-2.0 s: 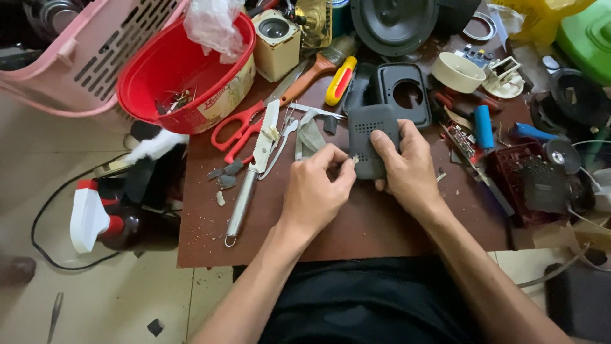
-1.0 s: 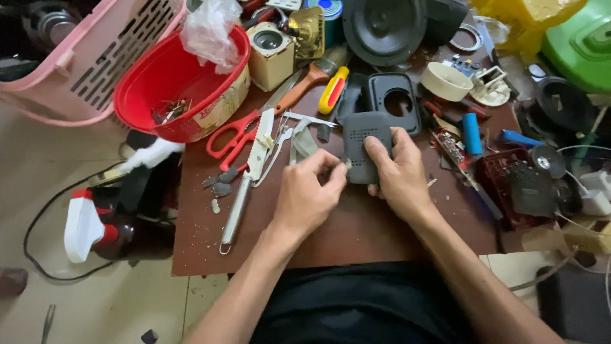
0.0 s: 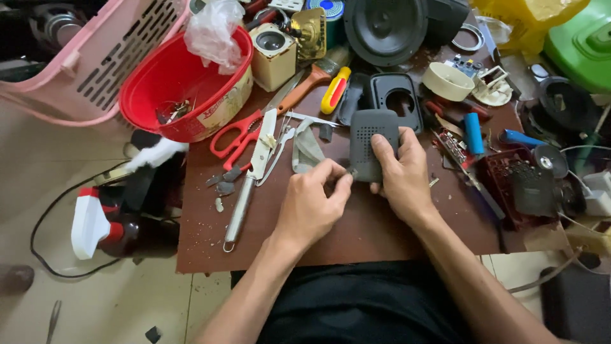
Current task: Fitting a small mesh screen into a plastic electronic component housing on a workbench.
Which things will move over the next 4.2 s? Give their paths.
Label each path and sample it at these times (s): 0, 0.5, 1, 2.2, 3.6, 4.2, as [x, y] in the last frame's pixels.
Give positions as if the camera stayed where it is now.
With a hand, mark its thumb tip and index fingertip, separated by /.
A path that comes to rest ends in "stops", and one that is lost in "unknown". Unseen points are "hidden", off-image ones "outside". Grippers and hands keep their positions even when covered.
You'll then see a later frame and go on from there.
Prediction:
dark grey perforated plastic housing: [373, 144] [377, 143] [376, 144] [385, 135] [370, 153] [372, 151]
small mesh screen piece: [352, 173] [349, 164] [350, 162] [343, 155] [350, 163] [353, 168]
left hand: [352, 177]/[348, 181] [348, 170]/[350, 175] [345, 165]/[351, 173] [343, 156]/[346, 158] [347, 164]/[343, 169] [350, 171]/[346, 173]
right hand: [378, 134]/[377, 136] [382, 135]/[383, 135] [381, 132]/[382, 135] [380, 132]/[383, 136] [373, 138]/[366, 150] [375, 138]/[370, 150]

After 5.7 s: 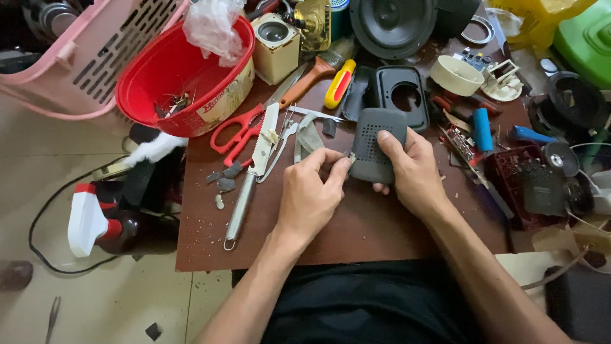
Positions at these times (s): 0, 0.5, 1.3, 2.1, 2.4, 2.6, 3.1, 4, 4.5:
dark grey perforated plastic housing: [378, 145] [377, 147] [376, 148] [362, 152] [351, 169] [351, 169] [351, 169] [351, 169] [352, 181]
small mesh screen piece: [351, 157] [352, 159] [353, 158] [342, 145] [343, 147] [345, 148] [352, 158] [353, 159] [332, 140]
left hand: [345, 160]/[347, 163] [349, 161]/[349, 165] [349, 160]/[349, 162] [339, 152]/[343, 154] [344, 153]/[346, 154] [345, 153]/[347, 154] [348, 161]/[349, 160] [348, 161]/[348, 159] [330, 147]/[333, 146]
right hand: [382, 133]/[377, 143] [380, 135]/[373, 144] [380, 134]/[375, 145] [357, 152]/[386, 148] [366, 145]/[370, 137] [356, 153]/[352, 149] [357, 161]/[359, 161] [363, 158]/[361, 158] [355, 202]/[339, 148]

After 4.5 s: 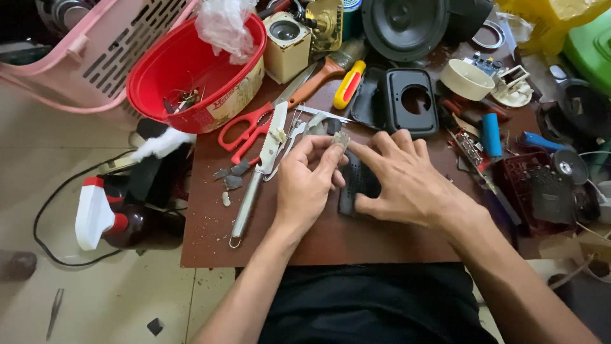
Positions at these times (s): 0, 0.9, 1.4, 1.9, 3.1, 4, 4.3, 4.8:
dark grey perforated plastic housing: [360, 182] [371, 173] stops
small mesh screen piece: [341, 140] [343, 151] [346, 161] [349, 151] [348, 159] [342, 146] [345, 143] [350, 149]
left hand: [339, 146]/[342, 146] [343, 147]/[345, 150] [342, 162]/[345, 162] [343, 155]/[345, 153] [346, 161]/[343, 165] [336, 149]/[338, 148] [339, 147]/[346, 147] [343, 152]/[349, 150]
right hand: [362, 203]/[347, 148] [358, 200]/[377, 153] [350, 200]/[376, 155] [349, 200]/[375, 156] [350, 200]/[372, 155] [349, 199]/[367, 152] stops

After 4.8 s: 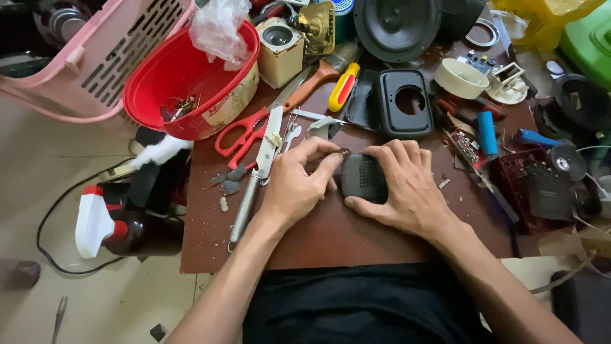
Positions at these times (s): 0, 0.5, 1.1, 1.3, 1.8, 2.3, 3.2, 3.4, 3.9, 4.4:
small mesh screen piece: [345, 152] [343, 150] [345, 155] [344, 152] [343, 152] [344, 157] [341, 146] [352, 159] [360, 169] [359, 162]
left hand: [338, 155]/[344, 153] [336, 151]/[345, 151] [337, 157]/[346, 156] [336, 154]/[345, 154] [341, 154]/[340, 154] [341, 159]/[338, 163] [338, 153]/[340, 157] [346, 161]/[351, 158] [353, 172]/[359, 160] [349, 166]/[356, 158]
right hand: [349, 204]/[363, 155] [352, 208]/[371, 158] [352, 209]/[369, 159] [352, 210]/[369, 160] [346, 202]/[364, 156] [347, 203]/[360, 156] [349, 201]/[361, 149] [367, 178]/[369, 145] [367, 173]/[364, 168] [368, 176]/[368, 156]

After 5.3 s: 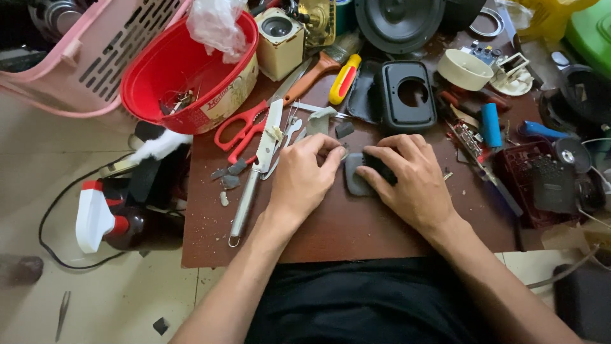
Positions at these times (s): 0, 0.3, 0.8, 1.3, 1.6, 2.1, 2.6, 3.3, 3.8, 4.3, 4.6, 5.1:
left hand: [340, 148]/[341, 149] [342, 153]/[343, 153] [346, 159]/[345, 162] [343, 154]/[343, 158] [343, 153]/[342, 156] [342, 153]/[341, 157] [343, 155]/[341, 158] [345, 156]/[343, 159] [347, 157]/[344, 162] [347, 159]/[344, 162] stops

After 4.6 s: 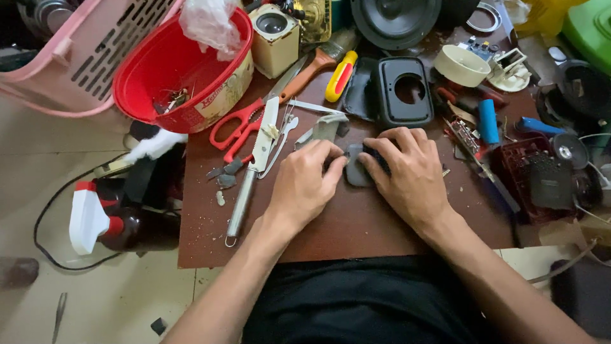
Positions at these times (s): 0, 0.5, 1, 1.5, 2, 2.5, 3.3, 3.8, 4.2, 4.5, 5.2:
right hand: [364, 155]/[368, 142] [363, 154]/[368, 143] [365, 155]/[370, 141] [354, 196]/[364, 144] [349, 181]/[363, 136] stops

